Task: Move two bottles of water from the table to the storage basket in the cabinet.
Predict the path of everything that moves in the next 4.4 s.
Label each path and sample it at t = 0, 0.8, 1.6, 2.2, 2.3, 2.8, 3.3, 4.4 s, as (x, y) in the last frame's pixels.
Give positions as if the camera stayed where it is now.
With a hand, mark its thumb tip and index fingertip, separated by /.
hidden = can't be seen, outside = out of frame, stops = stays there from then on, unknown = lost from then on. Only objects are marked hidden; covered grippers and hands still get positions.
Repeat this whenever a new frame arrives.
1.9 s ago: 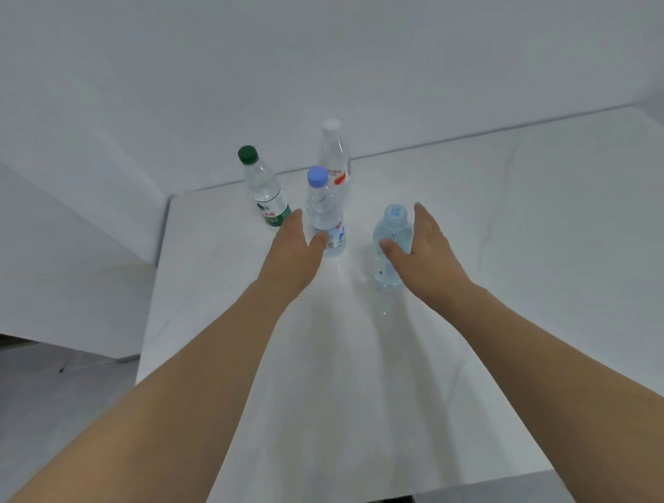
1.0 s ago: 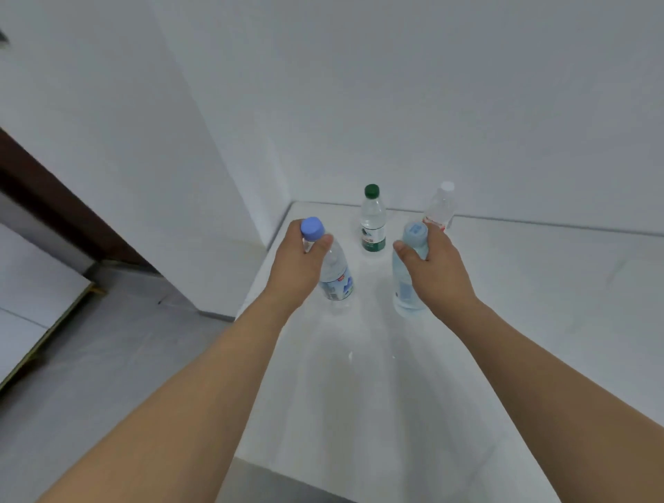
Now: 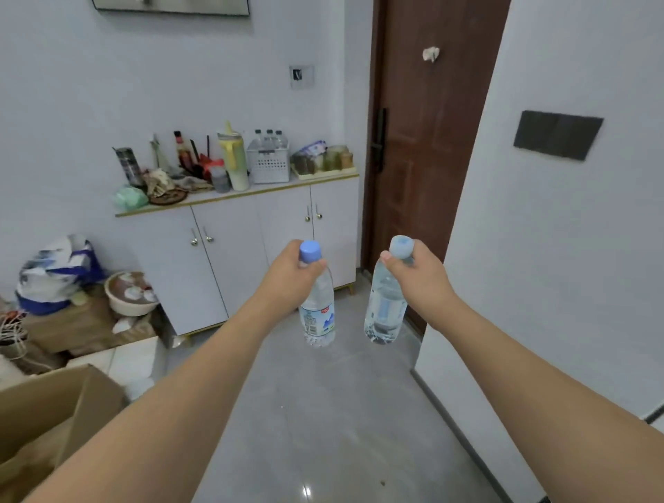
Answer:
water bottle with blue cap: (316, 298) (253, 186) (252, 118) (256, 114) (255, 118) (257, 140) (260, 154) (262, 166)
pale blue water bottle: (388, 295) (296, 180) (277, 113) (277, 110) (275, 111) (270, 128) (271, 143) (271, 150)
left hand: (323, 256)/(315, 255) (251, 153)/(246, 150) (245, 93)/(242, 90) (259, 86)/(253, 85) (259, 91)/(252, 90) (257, 116)/(253, 113) (257, 129)/(257, 125) (259, 139)/(259, 134)
right hand: (385, 248)/(390, 244) (292, 155)/(296, 157) (278, 95)/(281, 93) (275, 94)/(278, 93) (272, 97)/(275, 96) (264, 115)/(266, 115) (266, 134)/(269, 132) (269, 146)/(270, 136)

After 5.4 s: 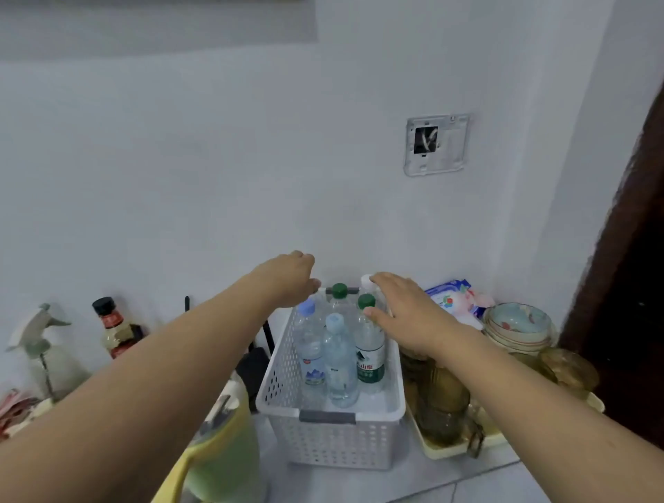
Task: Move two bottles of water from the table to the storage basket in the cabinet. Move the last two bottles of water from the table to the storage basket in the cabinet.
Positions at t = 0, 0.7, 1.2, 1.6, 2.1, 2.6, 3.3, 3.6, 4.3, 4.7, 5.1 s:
left hand: (317, 278)/(307, 265) (370, 314)/(345, 265) (409, 322)/(381, 269) (489, 332)/(457, 279) (642, 371)/(599, 297) outside unknown
right hand: (364, 305)/(370, 274) (473, 345)/(479, 287) (557, 368)/(562, 299) outside outside unknown

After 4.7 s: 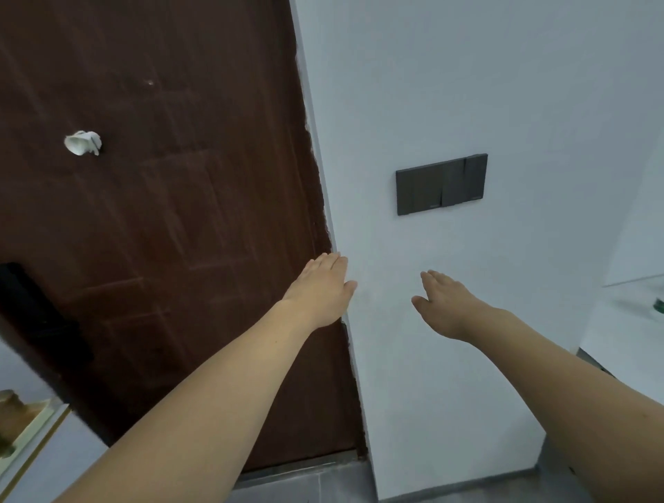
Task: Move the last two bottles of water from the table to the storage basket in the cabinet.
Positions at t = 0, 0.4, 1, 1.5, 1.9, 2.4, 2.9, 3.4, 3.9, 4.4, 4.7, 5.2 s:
left hand: (352, 279)/(343, 253) (426, 286)/(417, 261) (617, 333)/(604, 308) outside outside outside outside outside outside outside outside outside
right hand: (418, 295)/(426, 273) (489, 312)/(499, 290) outside outside outside outside outside outside outside outside outside outside

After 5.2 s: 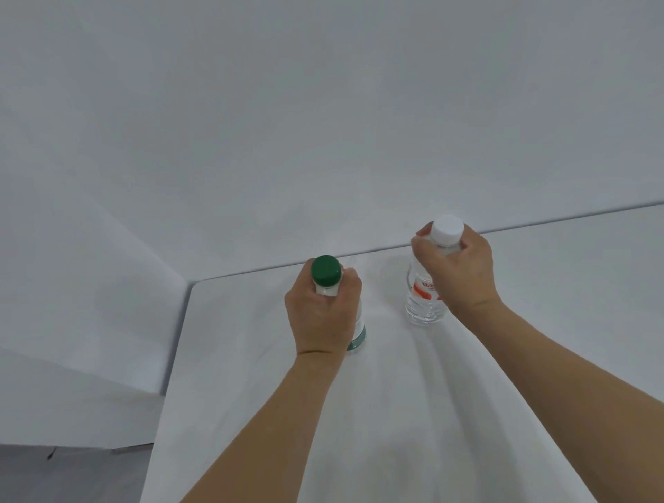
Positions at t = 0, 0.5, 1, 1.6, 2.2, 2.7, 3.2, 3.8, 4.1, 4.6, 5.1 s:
water bottle with green cap and label: (341, 308) (356, 334) outside hidden hidden hidden hidden hidden hidden hidden hidden
water bottle with white cap and red label: (428, 278) (437, 326) outside hidden hidden hidden hidden hidden hidden hidden hidden
left hand: (345, 270)/(340, 282) (361, 294)/(356, 312) outside unknown
right hand: (417, 239)/(421, 241) (417, 278)/(425, 287) outside unknown

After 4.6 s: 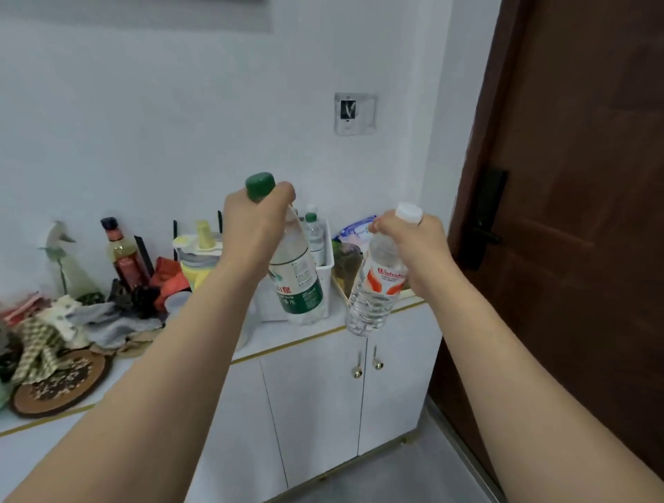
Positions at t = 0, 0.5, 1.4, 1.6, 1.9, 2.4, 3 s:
water bottle with green cap and label: (289, 256) (263, 193) (290, 251) (291, 254) stops
water bottle with white cap and red label: (382, 275) (325, 209) (315, 242) (316, 249) (317, 256) stops
left hand: (290, 191)/(288, 201) (273, 142)/(256, 154) (297, 239)/(285, 233) (298, 243)/(287, 238) (298, 252)/(289, 246) (292, 246)/(290, 236) (293, 248)/(292, 237)
right hand: (373, 223)/(375, 225) (318, 167)/(323, 170) (302, 215)/(308, 217) (301, 225)/(311, 232) (303, 232)/(316, 241) (307, 238)/(314, 232) (307, 245)/(317, 233)

